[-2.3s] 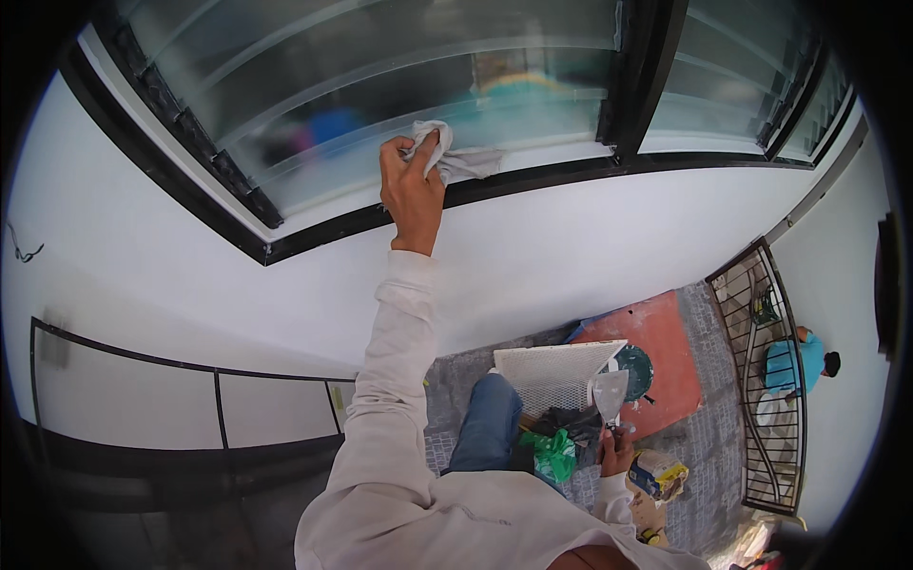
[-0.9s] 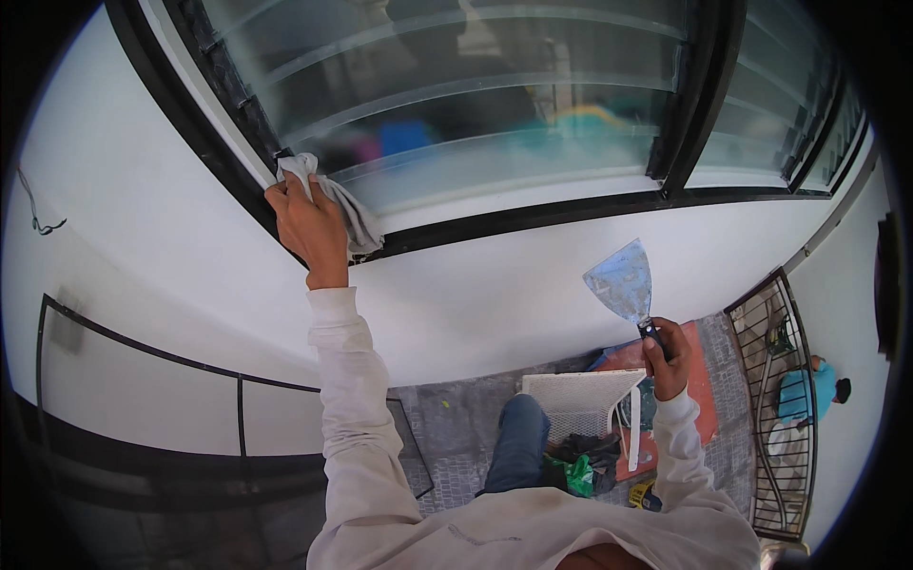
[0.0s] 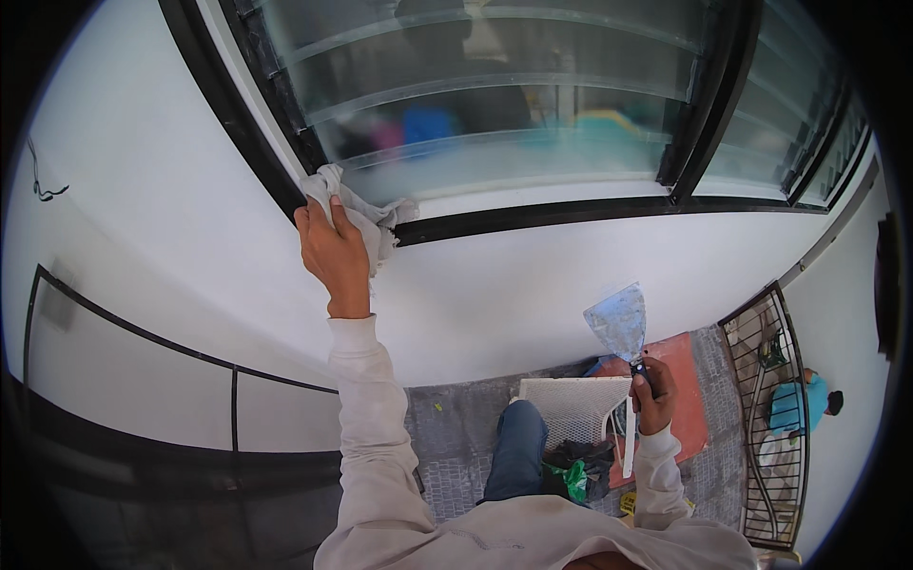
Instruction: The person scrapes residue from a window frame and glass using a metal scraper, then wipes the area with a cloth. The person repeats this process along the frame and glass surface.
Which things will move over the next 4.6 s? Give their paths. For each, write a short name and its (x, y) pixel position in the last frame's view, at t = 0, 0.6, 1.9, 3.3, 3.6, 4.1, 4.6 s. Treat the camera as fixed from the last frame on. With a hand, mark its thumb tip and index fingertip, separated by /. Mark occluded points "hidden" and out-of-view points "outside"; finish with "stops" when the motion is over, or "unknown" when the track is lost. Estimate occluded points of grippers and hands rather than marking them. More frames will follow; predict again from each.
white cloth rag: (354, 211) (340, 192) (328, 162) (351, 178) (351, 183) (350, 186) (505, 120)
metal scraper with black handle: (622, 331) (622, 343) (642, 356) (545, 154) (528, 158) (526, 155) (623, 283)
left hand: (335, 202)/(321, 196) (347, 192)/(323, 184) (327, 161)/(314, 161) (345, 166)/(336, 177) (346, 170)/(335, 174) (347, 169)/(335, 173) (521, 140)/(527, 121)
right hand: (638, 377)/(640, 362) (634, 388)/(636, 374) (652, 399)/(653, 387) (579, 190)/(580, 169) (572, 193)/(571, 174) (560, 184)/(562, 164) (639, 336)/(644, 318)

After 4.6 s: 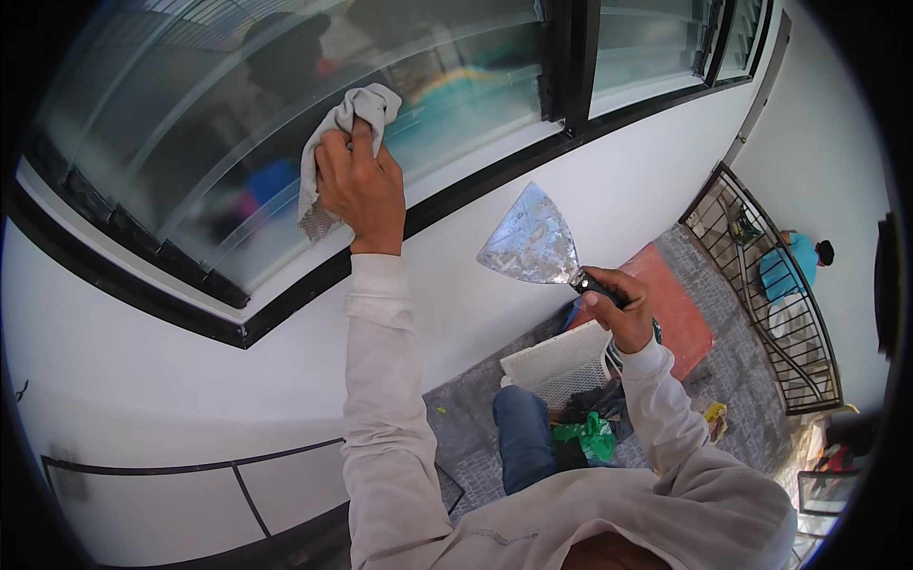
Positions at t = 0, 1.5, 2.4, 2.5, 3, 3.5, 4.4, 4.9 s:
white cloth rag: (342, 135) (273, 282) (278, 281) (281, 279) (279, 280) (280, 276) stops
metal scraper with black handle: (542, 248) (442, 222) (308, 190) (338, 180) (278, 208) (291, 194) (230, 229) (234, 231)
left hand: (369, 147)/(365, 125) (258, 273)/(245, 278) (260, 269)/(251, 276) (262, 269)/(252, 276) (264, 271)/(255, 274) stops
right hand: (581, 299)/(580, 276) (495, 234)/(493, 220) (365, 186)/(376, 164) (373, 183)/(389, 166) (330, 206)/(342, 182) (325, 195)/(341, 173) (258, 219)/(266, 197) (252, 222)/(266, 203)

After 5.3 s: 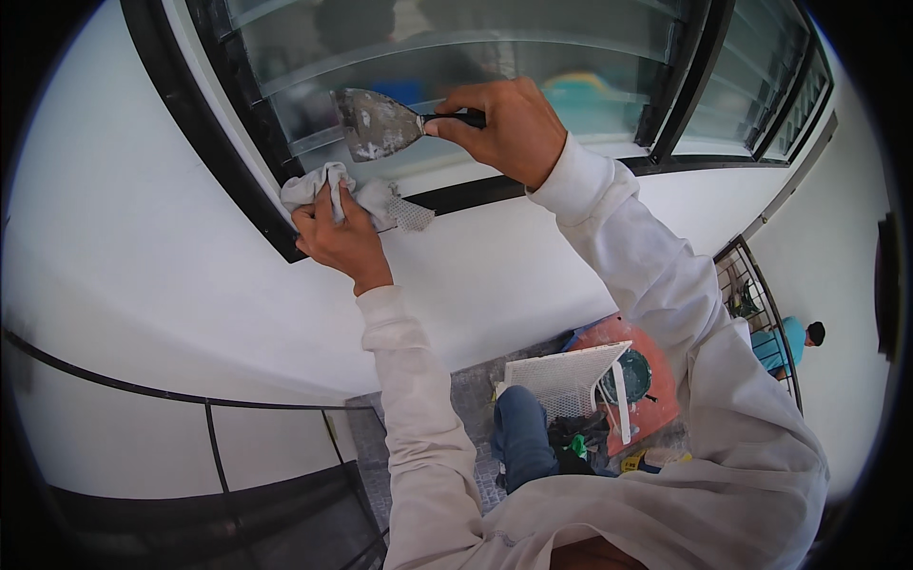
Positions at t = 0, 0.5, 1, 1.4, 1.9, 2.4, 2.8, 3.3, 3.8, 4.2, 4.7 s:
white cloth rag: (354, 197) (347, 200) (342, 207) (341, 209) (337, 209) (334, 211) (328, 213) (319, 213) (309, 209) stops
metal scraper with black handle: (389, 125) (475, 125) (519, 107) (456, 95) (588, 106) (556, 89) (543, 104) (606, 167) (579, 115) (591, 113) (577, 117)
left hand: (343, 186)/(327, 184) (334, 188)/(317, 191) (329, 188)/(310, 192) (327, 189)/(312, 190) (323, 190)/(304, 195) (319, 190)/(300, 194) (319, 191)/(297, 196) (310, 192)/(290, 196) (303, 193)/(283, 195) stops
right hand: (432, 127)/(444, 116) (518, 139)/(527, 131) (568, 129)/(574, 120) (504, 113)/(517, 103) (621, 121)/(630, 118) (598, 108)/(605, 101) (585, 135)/(582, 132) (626, 241)/(626, 209) (545, 153)/(578, 133) (559, 132)/(589, 121) (553, 128)/(565, 122)

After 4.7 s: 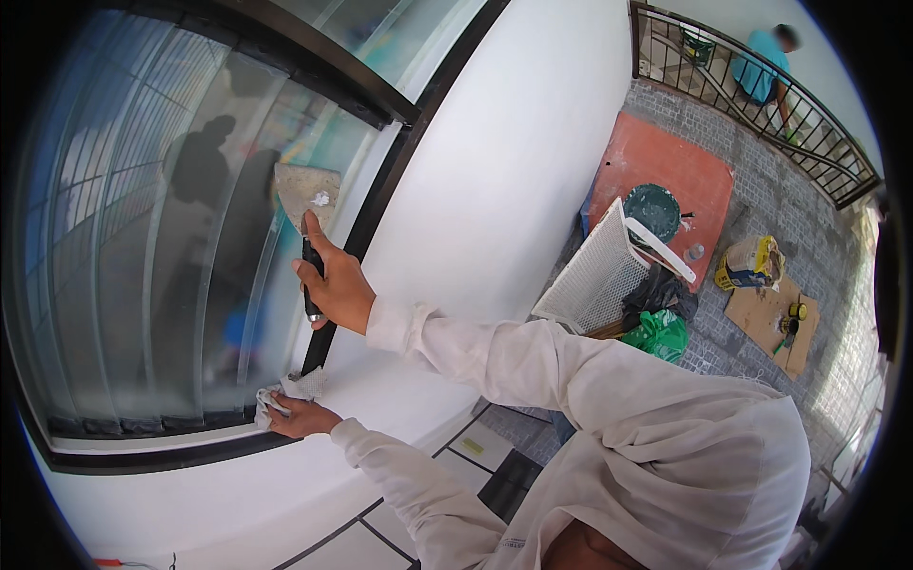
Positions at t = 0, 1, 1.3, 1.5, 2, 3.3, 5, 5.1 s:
white cloth rag: (288, 393) (289, 388) (290, 385) (290, 384) (288, 385) (288, 383) (244, 309) (247, 279)
metal scraper with black handle: (308, 205) (308, 162) (300, 156) (296, 156) (301, 151) (306, 130) (652, 301) (655, 303)
left hand: (273, 394)/(270, 402) (272, 390)/(268, 398) (272, 388)/(268, 396) (272, 389)/(268, 397) (272, 388)/(269, 395) (273, 386)/(268, 394) (258, 305)/(240, 306) (274, 262)/(255, 256)
right hand: (297, 256)/(312, 209) (290, 213)/(316, 165) (282, 207)/(306, 156) (274, 213)/(300, 161) (278, 205)/(308, 161) (274, 187)/(309, 143) (664, 342)/(668, 305) (669, 345)/(675, 309)

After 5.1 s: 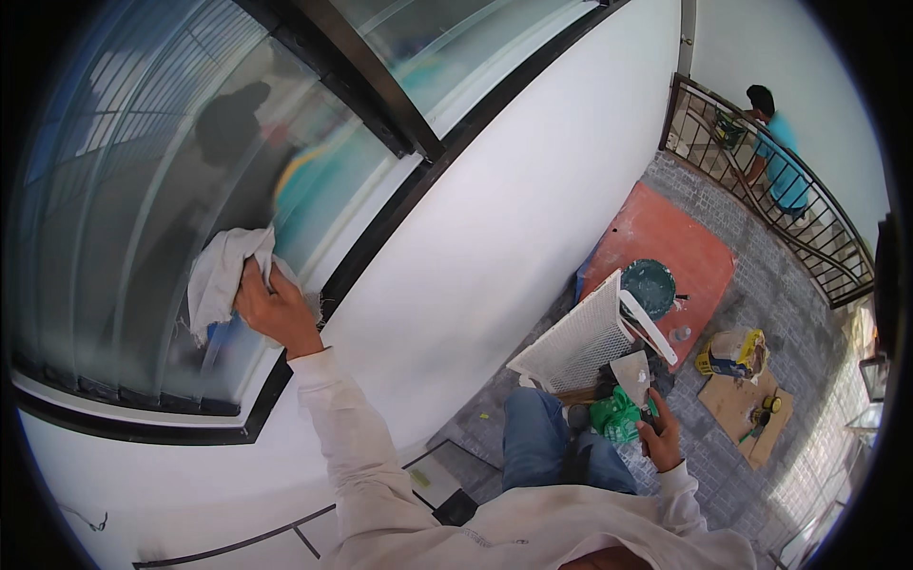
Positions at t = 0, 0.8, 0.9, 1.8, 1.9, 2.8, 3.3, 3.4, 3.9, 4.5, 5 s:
white cloth rag: (233, 274) (219, 385) (218, 383) (219, 383) (218, 383) (217, 385) (216, 386) (216, 386) (216, 386) (241, 265) (239, 273)
metal scraper with black handle: (633, 380) (366, 193) (350, 170) (322, 163) (306, 174) (284, 203) (302, 162) (309, 164) (319, 141) (433, 215) (505, 337)
left hand: (263, 262)/(245, 252) (209, 389)/(199, 386) (208, 388)/(199, 385) (207, 386)/(198, 383) (206, 386)/(197, 384) (205, 386)/(196, 385) (203, 389)/(195, 385) (203, 389)/(194, 385) (203, 388)/(195, 386) (280, 260)/(268, 244) (261, 272)/(245, 257)
right hand: (639, 425)/(651, 390) (412, 220)/(410, 176) (394, 183)/(403, 173) (351, 152)/(368, 138) (339, 161)/(357, 146) (325, 196)/(353, 193) (344, 180)/(354, 197) (348, 181)/(360, 201) (356, 163)/(365, 184) (477, 241)/(473, 264) (540, 353)/(536, 365)

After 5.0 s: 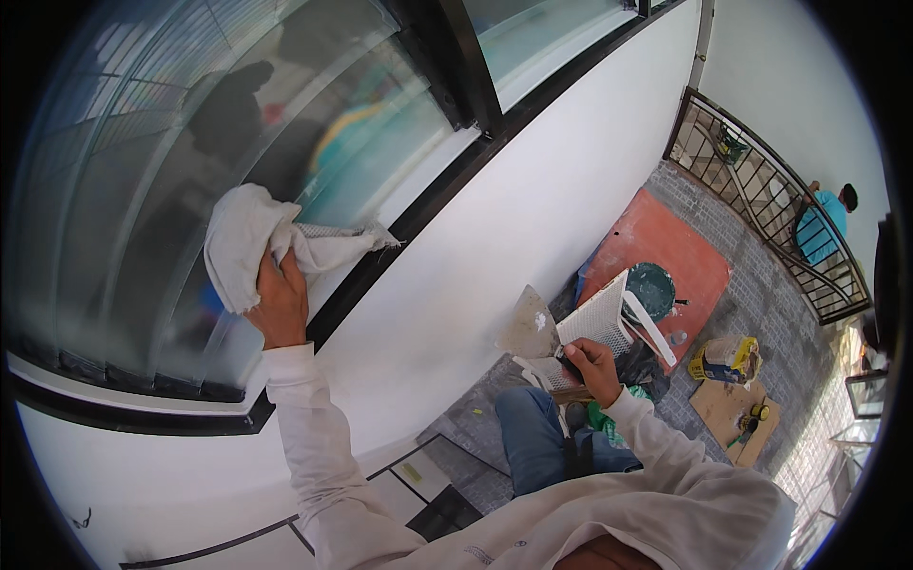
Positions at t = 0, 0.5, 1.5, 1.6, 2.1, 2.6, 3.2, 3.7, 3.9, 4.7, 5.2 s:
white cloth rag: (260, 242) (248, 261) (199, 372) (206, 371) (201, 373) (204, 373) (204, 370) (205, 370) (204, 369) (203, 370) (238, 313)
metal scraper with black handle: (534, 331) (588, 337) (346, 171) (336, 162) (299, 206) (329, 172) (332, 169) (272, 224) (302, 205) (329, 166) (440, 240)
left hand: (285, 243)/(268, 224) (296, 254)/(278, 241) (196, 370)/(183, 376) (198, 369)/(186, 373) (198, 368)/(183, 375) (199, 369)/(180, 378) (199, 370)/(184, 374) (197, 366)/(181, 375) (200, 368)/(187, 374) (200, 365)/(191, 375) (277, 284)/(254, 279)
right hand: (569, 347)/(562, 360) (619, 357)/(611, 370) (408, 162)/(403, 152) (390, 151)/(390, 139) (352, 193)/(355, 176) (367, 160)/(377, 147) (370, 160)/(378, 147) (331, 201)/(339, 181) (343, 192)/(349, 179) (375, 152)/(390, 147) (497, 241)/(496, 239)

